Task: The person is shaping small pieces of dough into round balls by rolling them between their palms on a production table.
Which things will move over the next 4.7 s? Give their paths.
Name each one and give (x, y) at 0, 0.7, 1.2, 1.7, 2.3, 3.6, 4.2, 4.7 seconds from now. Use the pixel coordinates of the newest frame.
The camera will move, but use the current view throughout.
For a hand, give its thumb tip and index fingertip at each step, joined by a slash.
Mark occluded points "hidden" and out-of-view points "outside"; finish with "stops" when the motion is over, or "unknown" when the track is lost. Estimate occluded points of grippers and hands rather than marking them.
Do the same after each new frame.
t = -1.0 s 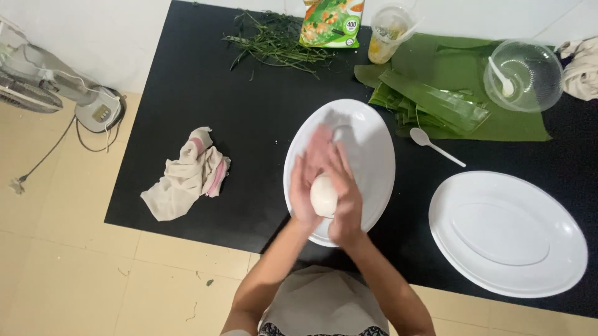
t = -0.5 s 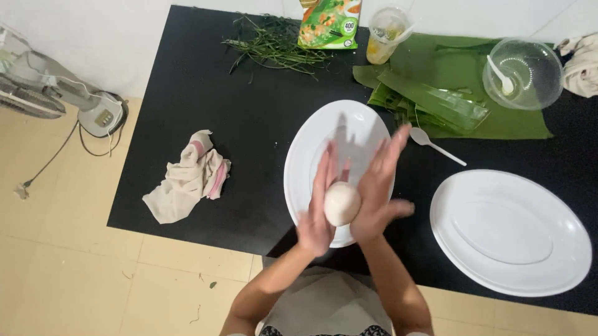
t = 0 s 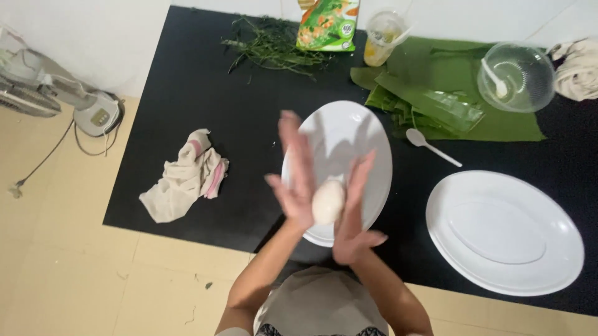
white dough ball: (328, 202) (341, 192) (332, 195) (342, 189) (334, 195) (350, 196) (317, 196) (321, 175)
left hand: (249, 199)/(276, 126) (286, 219)/(312, 137) (317, 176)/(321, 132) (314, 157)/(337, 134) (317, 159)/(351, 146) (288, 183)/(336, 160) (305, 169)/(314, 180) (330, 181)/(323, 159)
right hand: (380, 236)/(379, 158) (385, 205)/(381, 137) (387, 224)/(384, 139) (399, 224)/(393, 141) (397, 238)/(383, 158) (383, 194)/(350, 181) (471, 251)/(443, 203) (434, 258)/(424, 227)

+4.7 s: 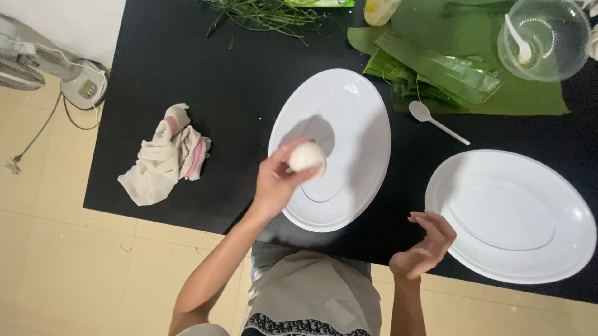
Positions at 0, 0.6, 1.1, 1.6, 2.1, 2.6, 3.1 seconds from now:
white dough ball: (307, 160) (327, 173) (332, 181) (329, 184) stops
white oval plate: (330, 150) (330, 150) (330, 150) (330, 150) (331, 149) (250, 141) (273, 144)
white oval plate: (510, 217) (510, 217) (510, 217) (510, 217) (510, 217) (507, 215) (426, 203)
left hand: (315, 168)/(309, 142) (333, 183)/(340, 168) (338, 204)/(340, 169) (346, 203)/(327, 158) (283, 161)/(262, 169) (205, 160)/(201, 171) (219, 164)/(217, 170)
right hand: (428, 254)/(420, 219) (426, 242)/(420, 216) (430, 245)/(420, 216) (423, 240)/(417, 214) (394, 223)/(398, 220) (427, 224)/(437, 219) (358, 224)/(359, 218)

